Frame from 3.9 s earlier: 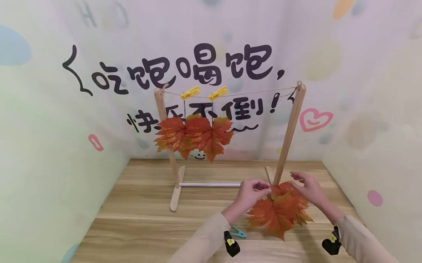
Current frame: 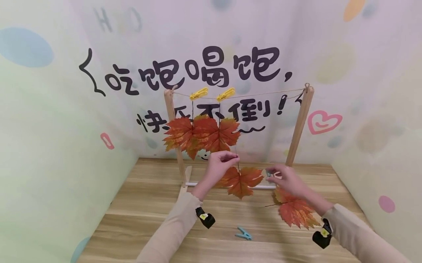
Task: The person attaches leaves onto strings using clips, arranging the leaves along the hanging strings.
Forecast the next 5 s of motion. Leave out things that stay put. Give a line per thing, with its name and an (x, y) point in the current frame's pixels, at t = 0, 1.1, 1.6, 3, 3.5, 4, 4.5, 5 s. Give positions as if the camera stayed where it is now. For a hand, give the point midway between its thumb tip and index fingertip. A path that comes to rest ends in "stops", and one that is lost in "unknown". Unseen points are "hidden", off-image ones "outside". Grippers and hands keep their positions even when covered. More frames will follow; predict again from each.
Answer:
red-orange maple leaf: (241, 180) (256, 151) (257, 142) (255, 138) (255, 138) (252, 137) (250, 138) (248, 138)
blue clothespin: (270, 175) (273, 128) (273, 112) (261, 89) (259, 90) stops
left hand: (238, 158) (250, 122) (254, 110) (252, 107) (252, 107) (253, 107) (252, 108) (248, 113)
right hand: (265, 174) (274, 128) (277, 109) (267, 83) (264, 85) (264, 85) (267, 85) (278, 94)

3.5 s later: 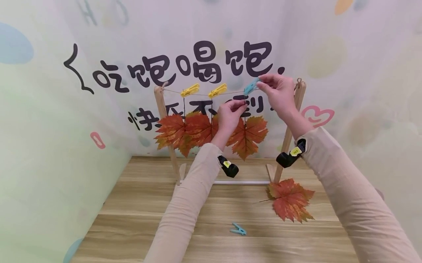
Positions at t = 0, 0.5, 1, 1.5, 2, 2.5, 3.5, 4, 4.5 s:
left hand: (245, 103) (245, 103) (244, 105) (241, 110) (249, 123) (258, 137) (261, 176) (262, 192) (263, 202)
right hand: (257, 81) (256, 80) (260, 81) (270, 90) (276, 113) (283, 136) (286, 171) (283, 181) (283, 188)

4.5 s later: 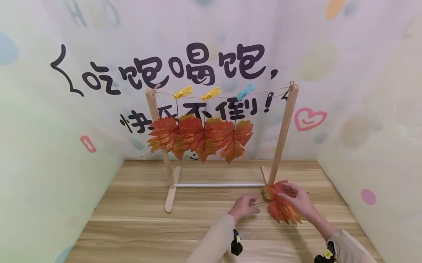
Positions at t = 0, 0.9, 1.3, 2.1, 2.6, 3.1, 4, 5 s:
red-orange maple leaf: (283, 205) (283, 207) (281, 209) (267, 202) (247, 199) (219, 194) (206, 193) (206, 194)
blue clothespin: (239, 238) (239, 238) (239, 238) (239, 238) (239, 238) (239, 238) (239, 238) (230, 230)
left hand: (258, 204) (257, 208) (257, 202) (253, 180) (241, 179) (215, 180) (199, 182) (199, 183)
right hand: (277, 189) (278, 192) (279, 190) (280, 179) (271, 184) (256, 194) (230, 218) (226, 232)

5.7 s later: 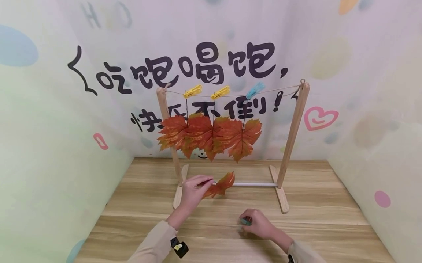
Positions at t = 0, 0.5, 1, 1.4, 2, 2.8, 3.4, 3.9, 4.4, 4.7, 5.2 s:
red-orange maple leaf: (220, 186) (227, 183) (239, 185) (250, 183) (257, 175) (269, 160) (274, 142) (274, 139) (274, 136) stops
blue clothespin: (245, 221) (253, 203) (263, 181) (276, 167) (278, 149) (290, 122) (295, 109) (292, 96) (293, 82) (288, 81) (285, 83)
left hand: (213, 180) (221, 173) (236, 166) (246, 161) (255, 148) (269, 126) (274, 105) (274, 101) (272, 99) stops
right hand: (240, 223) (247, 205) (260, 181) (272, 164) (279, 148) (295, 118) (297, 105) (295, 92) (296, 78) (292, 78) (290, 78)

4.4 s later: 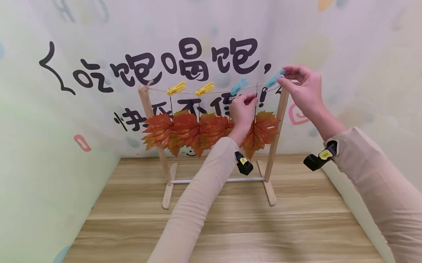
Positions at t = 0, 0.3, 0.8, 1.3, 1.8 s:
blue clothespin: (275, 78) (270, 78) (267, 79) stops
right hand: (278, 75) (274, 74) (272, 74) (268, 74) (274, 72)

